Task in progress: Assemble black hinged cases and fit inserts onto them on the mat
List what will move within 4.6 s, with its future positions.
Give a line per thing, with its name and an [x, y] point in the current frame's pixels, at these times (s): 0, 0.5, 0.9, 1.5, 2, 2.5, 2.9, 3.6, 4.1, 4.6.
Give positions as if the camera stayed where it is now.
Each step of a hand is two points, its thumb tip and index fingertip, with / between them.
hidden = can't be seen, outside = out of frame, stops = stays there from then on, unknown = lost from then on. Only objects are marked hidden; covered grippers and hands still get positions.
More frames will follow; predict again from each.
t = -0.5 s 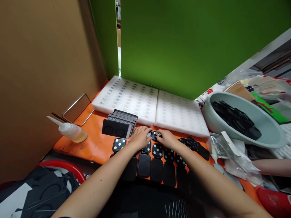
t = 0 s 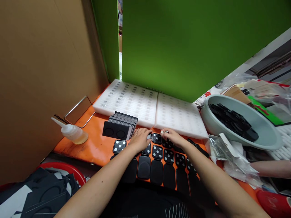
short silver magnet stack: [165, 132] [156, 135] [157, 135] [154, 138] [154, 138] [167, 132] [165, 133] [162, 136] [156, 143] [167, 137]
left hand: [150, 139]/[152, 132] [150, 139]/[152, 132] [151, 139]/[152, 132] [150, 139]/[152, 132] [150, 139]/[152, 132] [151, 139]/[153, 133] [150, 139]/[152, 133] [151, 140]/[152, 134] [160, 164]/[162, 159] [162, 176]/[163, 162]
right hand: [159, 137]/[159, 138] [155, 138]/[156, 138] [155, 137]/[156, 138] [152, 140]/[153, 139] [152, 141]/[152, 140] [160, 133]/[162, 137] [151, 141]/[152, 139] [158, 137]/[160, 140] [153, 143]/[154, 144] [164, 135]/[167, 141]

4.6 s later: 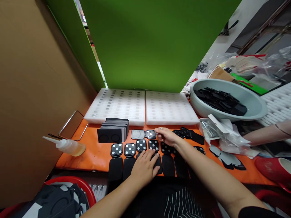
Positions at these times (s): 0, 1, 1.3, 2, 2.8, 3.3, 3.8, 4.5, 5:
short silver magnet stack: [157, 130] hidden hidden [162, 138] [166, 132] hidden hidden hidden hidden
left hand: [160, 167]/[160, 154] [159, 150]/[153, 136] [159, 150]/[153, 136] [160, 140]/[160, 139] [151, 139]/[153, 137] [146, 135]/[145, 131] stops
right hand: [154, 130]/[159, 134] [152, 131]/[153, 132] [152, 135]/[154, 135] [164, 138]/[161, 139] [165, 134]/[162, 134] [149, 134]/[148, 135] [150, 136]/[146, 134] stops

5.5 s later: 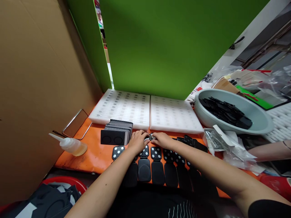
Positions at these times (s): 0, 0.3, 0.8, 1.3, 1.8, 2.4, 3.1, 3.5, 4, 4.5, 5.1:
short silver magnet stack: hidden hidden hidden [167, 134] [166, 141] hidden hidden hidden [165, 136] [160, 138] [154, 140]
right hand: [152, 141]/[152, 140] [150, 141]/[151, 139] [151, 142]/[151, 141] [163, 133]/[166, 137] [164, 141]/[165, 142] [155, 138]/[155, 139] [151, 140]/[151, 140] [152, 141]/[151, 140] [159, 137]/[162, 140] [152, 140]/[152, 140] [154, 144]/[156, 143]

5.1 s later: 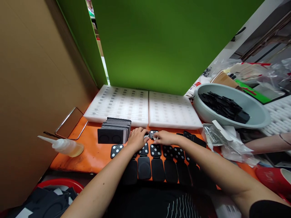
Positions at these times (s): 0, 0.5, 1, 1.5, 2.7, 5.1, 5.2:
clear plastic bag: [235, 147] [235, 147] [235, 147] [235, 147] [235, 147] [222, 147] [221, 148]
short silver magnet stack: [154, 138] [172, 137] [165, 135] [159, 133] hidden hidden hidden
left hand: [148, 138]/[148, 134] [149, 137]/[149, 135] [149, 137]/[152, 131] [150, 138]/[152, 130] [182, 170]/[180, 168] [220, 141]/[218, 136] [220, 141]/[218, 137]
right hand: [154, 141]/[156, 141] [170, 139]/[171, 141] [155, 134]/[154, 135] [159, 137]/[160, 137] [227, 156]/[221, 156] [221, 140]/[220, 141] [221, 142]/[218, 142]

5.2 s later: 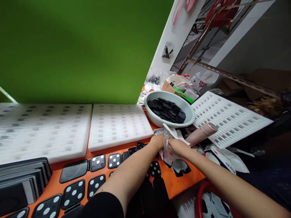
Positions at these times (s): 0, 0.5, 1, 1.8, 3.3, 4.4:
clear plastic bag: [169, 151] [171, 160] [174, 175] hidden hidden hidden
long silver magnet stack: hidden hidden hidden hidden outside [92, 159]
left hand: [167, 144]/[166, 140] [165, 144]/[164, 140] [165, 153]/[165, 155] unknown

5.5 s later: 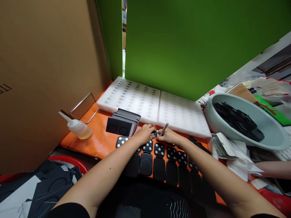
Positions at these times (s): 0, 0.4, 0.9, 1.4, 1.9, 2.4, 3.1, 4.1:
long silver magnet stack: [164, 130] [170, 132] [168, 134] [173, 129] [226, 162] [204, 156] [209, 156] [202, 154]
black hinged case: [199, 146] [199, 146] [199, 146] [199, 146] [199, 146] [195, 143] [197, 142] [175, 143]
left hand: [154, 137]/[156, 131] [155, 137]/[158, 135] [156, 136]/[161, 135] [155, 136]/[161, 136] [160, 136]/[164, 136] [177, 144]/[181, 143] [186, 142]/[191, 133] [181, 127]/[184, 125]
right hand: [158, 138]/[161, 139] [161, 136]/[166, 137] [161, 139]/[164, 138] [166, 139]/[169, 140] [210, 152]/[203, 154] [198, 149]/[196, 147] [203, 148]/[202, 146] [202, 149]/[200, 149]

